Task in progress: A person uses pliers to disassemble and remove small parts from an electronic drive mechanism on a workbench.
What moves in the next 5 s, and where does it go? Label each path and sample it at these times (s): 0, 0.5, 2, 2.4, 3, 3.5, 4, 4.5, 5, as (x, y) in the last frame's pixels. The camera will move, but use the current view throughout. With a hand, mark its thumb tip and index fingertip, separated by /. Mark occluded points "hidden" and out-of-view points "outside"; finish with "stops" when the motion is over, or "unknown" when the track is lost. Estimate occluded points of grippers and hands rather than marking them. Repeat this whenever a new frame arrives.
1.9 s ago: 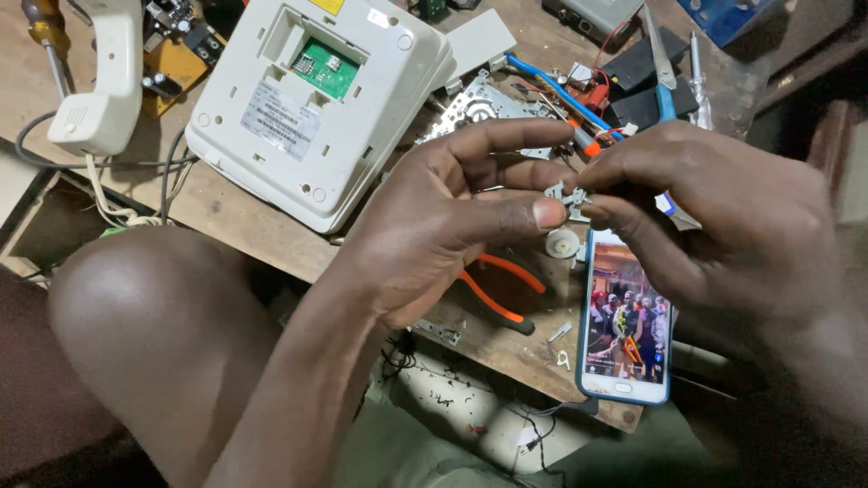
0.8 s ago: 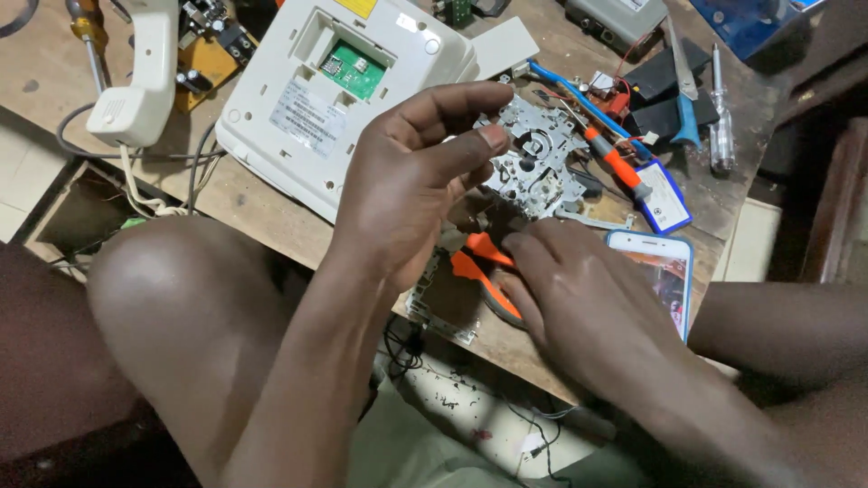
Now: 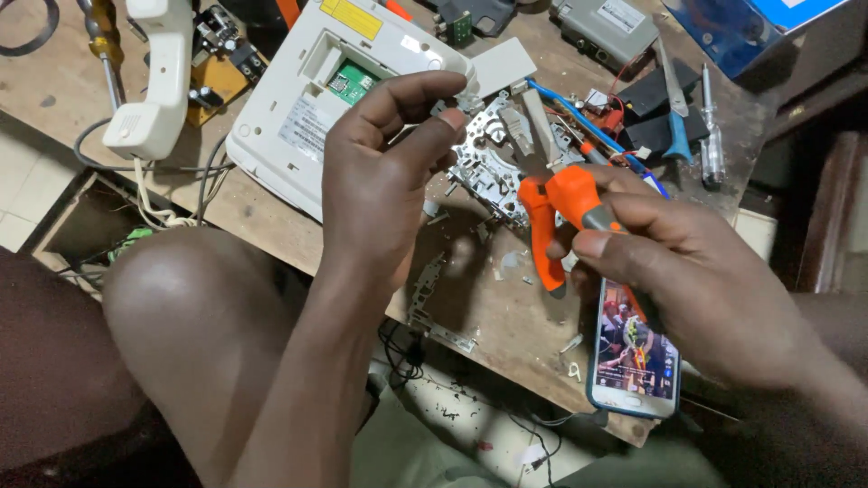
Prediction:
orange-handled pliers: (557, 195) (562, 203) (568, 212) (571, 207) (571, 213) (569, 218) (579, 229) (582, 221) (629, 168)
small gray metal bracket: (464, 106) (482, 115) (496, 119) (499, 111) (499, 115) (506, 126) (512, 137) (515, 137) (524, 146)
left hand: (458, 116)/(459, 83) (479, 127)/(491, 98) (483, 136)/(483, 103) (487, 126)/(486, 99) (495, 129)/(492, 99) (501, 138)/(497, 110) (516, 143)/(531, 123) (516, 138)/(524, 121) (522, 152)/(521, 142)
right hand: (579, 240)/(552, 272) (557, 232)/(555, 237) (548, 239)/(547, 284) (556, 239)/(530, 273) (560, 241)/(520, 252) (558, 248)/(526, 265) (573, 261)/(542, 277) (568, 254)/(610, 289) (582, 213)/(577, 201)

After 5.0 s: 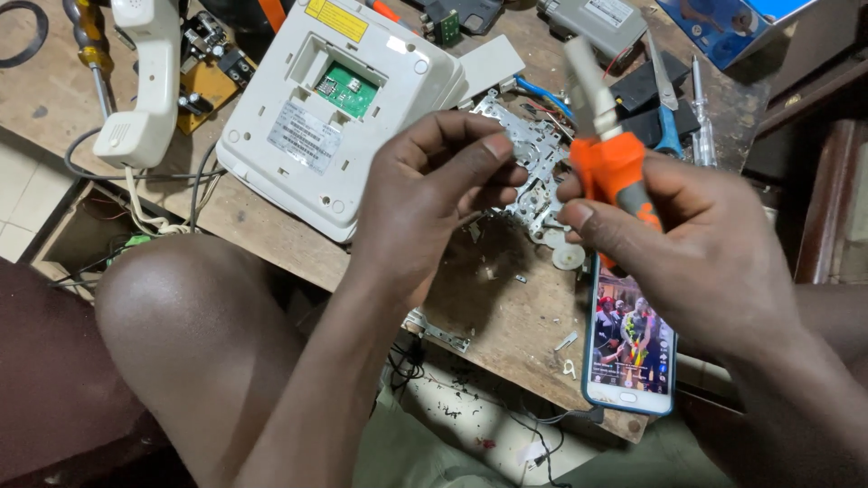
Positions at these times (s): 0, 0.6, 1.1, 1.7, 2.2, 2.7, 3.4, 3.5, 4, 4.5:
orange-handled pliers: (609, 160) (661, 142) (620, 158) (576, 184) (576, 184) (582, 183) (598, 194) (597, 192) (586, 189) (585, 188)
small gray metal bracket: (507, 141) (585, 199) (507, 134) (490, 113) (494, 114) (497, 120) (492, 138) (493, 131) stops
left hand: (505, 148)/(505, 138) (565, 193)/(560, 188) (511, 150)/(503, 125) (485, 130)/(481, 112) (489, 139)/(486, 119) (485, 134)/(491, 117) (489, 147)/(493, 147) (489, 141)/(494, 144) (481, 130)/(486, 130) (473, 126)/(485, 128)
right hand: (569, 207)/(565, 194) (598, 186)/(606, 175) (590, 189)/(582, 185) (556, 216)/(564, 201) (566, 220)/(583, 212) (576, 220)/(598, 217) (592, 239)/(622, 208) (589, 235)/(616, 206) (578, 227)/(600, 191) (577, 222)/(602, 206)

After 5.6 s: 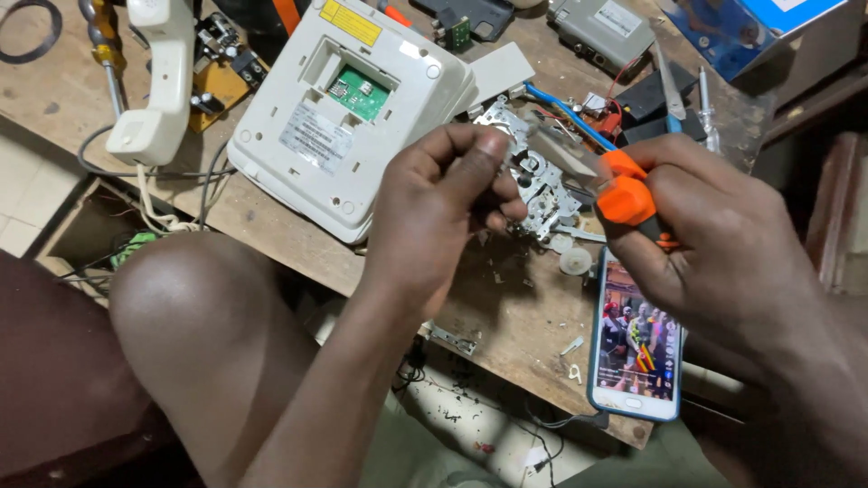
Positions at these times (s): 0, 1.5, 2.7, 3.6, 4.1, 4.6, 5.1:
orange-handled pliers: (623, 192) (598, 195) (579, 203) (575, 204) (577, 202) (582, 206) (589, 196)
left hand: (495, 148)/(504, 153) (477, 133)/(491, 103) (492, 142)/(496, 135) (495, 141)/(499, 127) (493, 143)/(499, 130) (498, 147)/(500, 137) (494, 137)/(506, 109)
right hand: (612, 219)/(620, 200) (581, 228)/(586, 212) (559, 231)/(574, 219) (551, 230)/(557, 234) (552, 228)/(570, 219) (555, 230)/(575, 226) (560, 222)/(569, 228)

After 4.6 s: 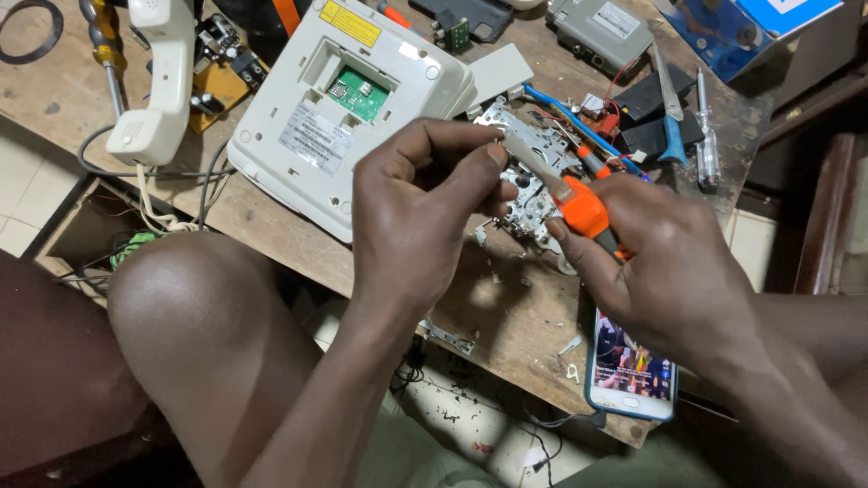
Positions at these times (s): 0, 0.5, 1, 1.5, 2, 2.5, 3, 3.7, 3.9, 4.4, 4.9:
orange-handled pliers: (582, 209) (590, 199) (607, 186) (635, 170) (642, 169) (621, 174) (589, 193) (575, 206) (574, 211) (541, 240) (485, 278)
small gray metal bracket: (500, 140) (508, 131) (512, 138) (582, 194) (588, 194) (502, 130) (505, 134) (506, 142) (498, 149) (398, 86) (392, 88)
left hand: (499, 151)/(500, 141) (494, 141)/(506, 113) (499, 145)/(519, 126) (570, 194)/(584, 174) (581, 200)/(585, 180) (497, 141)/(499, 101) (501, 145)/(507, 118) (500, 153)/(512, 116) (493, 155)/(506, 132) (401, 96)/(402, 69) (392, 97)/(394, 76)
right hand: (555, 232)/(575, 228) (560, 225)/(569, 231) (577, 214)/(588, 228) (590, 200)/(605, 202) (599, 203)/(596, 195) (597, 199)/(620, 232) (575, 223)/(582, 202) (555, 236)/(570, 232) (560, 235)/(577, 227) (518, 275)/(528, 255) (476, 311)/(510, 312)

